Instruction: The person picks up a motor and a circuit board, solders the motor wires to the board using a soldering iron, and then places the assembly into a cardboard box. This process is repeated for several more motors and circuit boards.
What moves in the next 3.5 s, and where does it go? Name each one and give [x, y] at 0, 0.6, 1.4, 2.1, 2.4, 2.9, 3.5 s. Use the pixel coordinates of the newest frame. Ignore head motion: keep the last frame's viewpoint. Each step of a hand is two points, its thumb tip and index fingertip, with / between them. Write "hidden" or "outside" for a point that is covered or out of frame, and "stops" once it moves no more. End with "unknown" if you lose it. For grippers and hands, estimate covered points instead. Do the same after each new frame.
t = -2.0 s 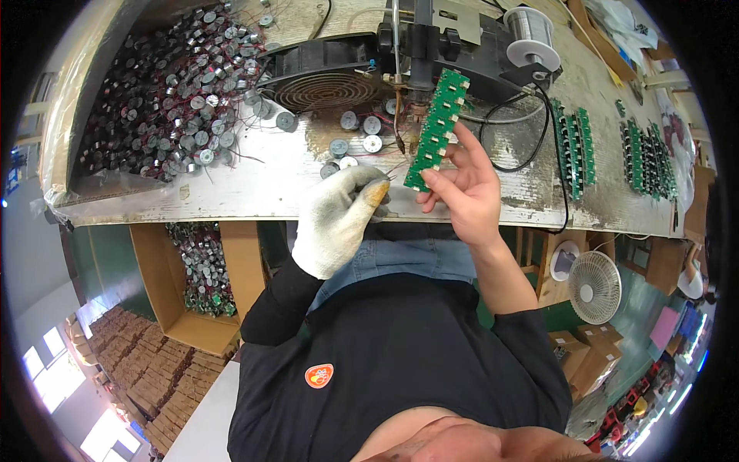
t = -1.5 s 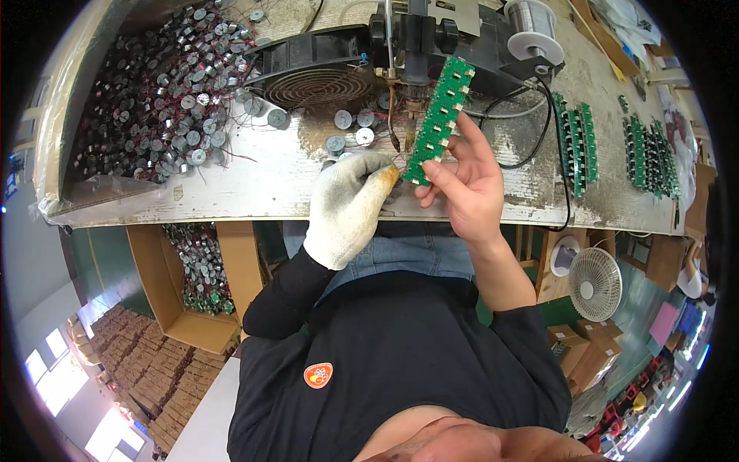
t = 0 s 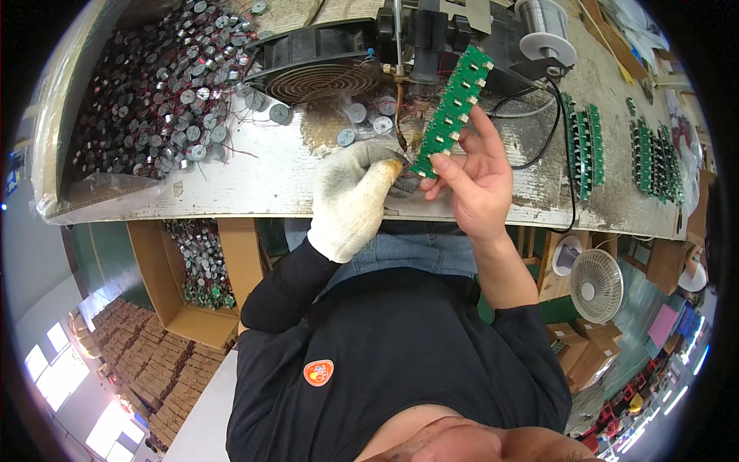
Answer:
green circuit board strip: [453, 112] [451, 116] [449, 119] [511, 253] [535, 197] [512, 124] [516, 130]
left hand: [389, 163]/[400, 165] [392, 164]/[397, 169] [394, 167]/[398, 172] [511, 245]/[523, 233] [559, 220]/[558, 194] [535, 147]/[543, 141] [526, 153]/[536, 135]
right hand: [439, 161]/[467, 102] [440, 165]/[466, 106] [437, 169]/[464, 110] [549, 252]/[562, 223] [594, 197]/[589, 189] [565, 128]/[551, 130] [552, 124]/[539, 118]

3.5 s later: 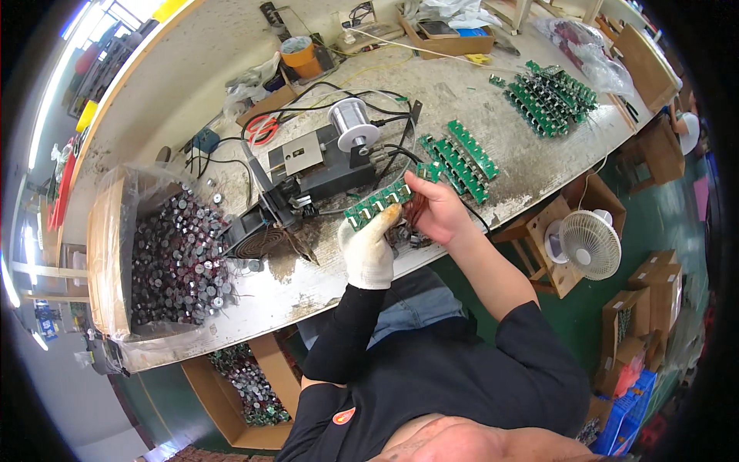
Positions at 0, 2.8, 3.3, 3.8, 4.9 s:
green circuit board strip: [380, 202] [241, 375] [222, 400] [277, 405] hidden
left hand: [389, 213]/[389, 197] [246, 366]/[250, 362] [241, 405]/[231, 395] [256, 406]/[252, 406] [228, 294]/[224, 295]
right hand: [411, 174]/[398, 178] outside outside outside [363, 435]/[351, 440]

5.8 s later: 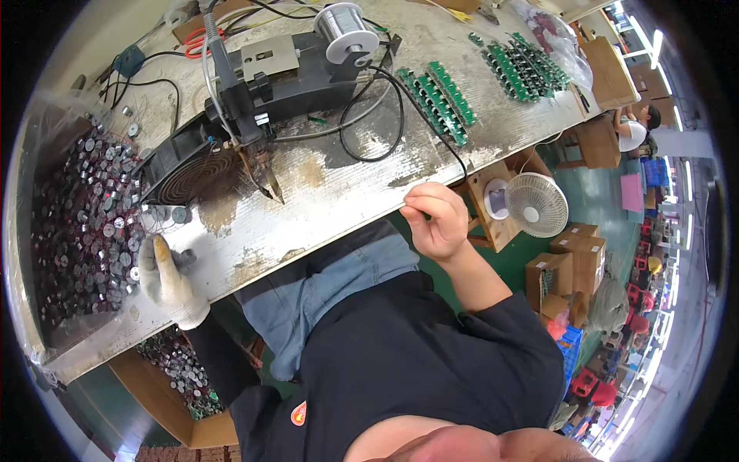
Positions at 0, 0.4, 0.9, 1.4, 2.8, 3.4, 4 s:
green circuit board strip: [453, 92] [453, 92] [453, 92] [457, 94] [319, 231] stops
left hand: [156, 241]/[158, 233] [153, 252]/[149, 239] [195, 246]/[196, 237] [218, 242]/[219, 234] [276, 214]/[281, 217] [277, 216]/[282, 218] [283, 217]/[286, 220]
right hand: [398, 208]/[412, 202] [398, 219]/[431, 198] [493, 132]/[483, 140] [453, 81]/[458, 74] [321, 227]/[317, 203] stops

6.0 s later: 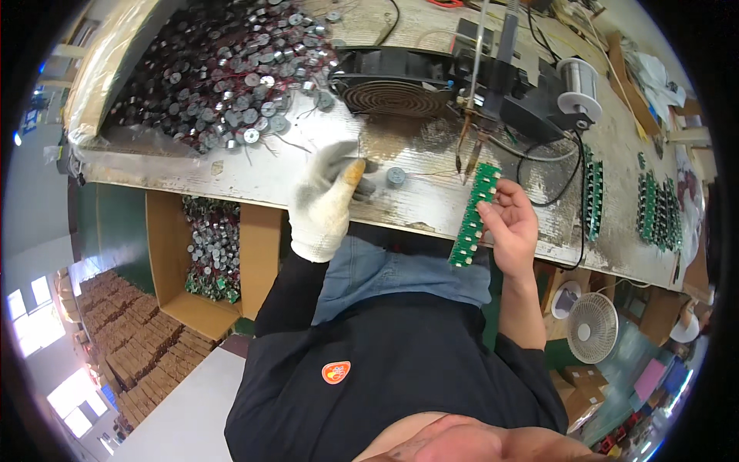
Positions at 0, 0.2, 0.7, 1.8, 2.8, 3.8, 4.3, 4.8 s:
green circuit board strip: [475, 215] [466, 219] hidden [460, 212] [456, 215] [470, 210] [471, 200] [471, 197]
left hand: [359, 163]/[353, 150] [405, 186]/[409, 179] [439, 203]/[440, 197] [446, 191]/[441, 193] [441, 186]/[439, 192] [436, 177]/[433, 172] [309, 136]/[303, 132] [304, 136]/[296, 128]

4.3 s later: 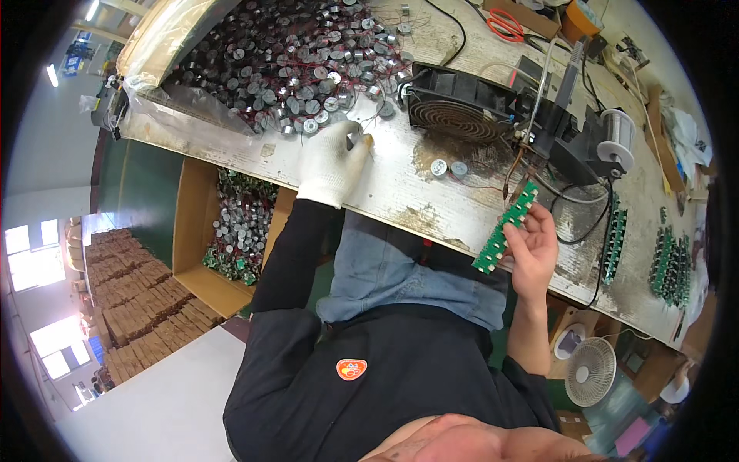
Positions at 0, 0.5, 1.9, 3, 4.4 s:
left hand: [365, 138]/[358, 133] [364, 137]/[357, 128] [481, 210]/[476, 208] [485, 210]/[478, 207] [488, 212]/[481, 209]
right hand: [510, 227]/[524, 204] [508, 230]/[525, 199] [491, 249]/[518, 202] stops

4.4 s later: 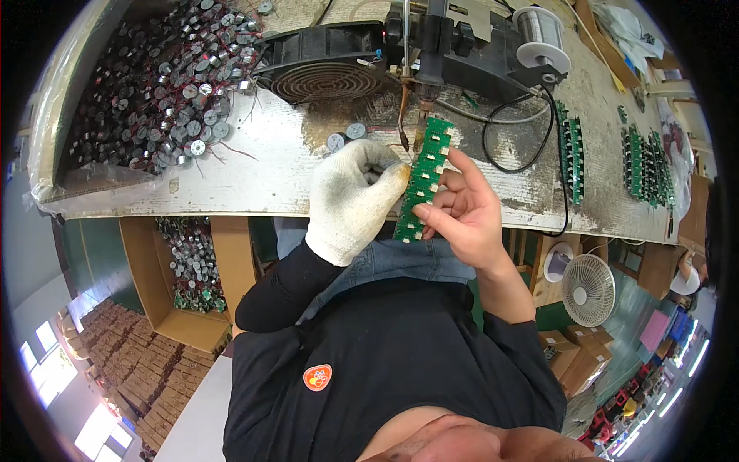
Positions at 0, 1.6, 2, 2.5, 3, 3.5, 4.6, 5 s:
green circuit board strip: [424, 179] [429, 167] [426, 167] [425, 168] [425, 169] [423, 166] stops
small round silver motor with wires: hidden [272, 129] [298, 149] [309, 160] [314, 160] hidden hidden hidden
left hand: [402, 169]/[394, 167] [305, 182]/[293, 188] [351, 190]/[344, 175] [368, 183]/[375, 168] [377, 182]/[380, 168] [394, 173]/[391, 176] [400, 172]/[393, 174] [400, 172]/[394, 172]
right hand: [423, 211]/[442, 146] [430, 191]/[446, 139] [427, 192]/[442, 140] stops

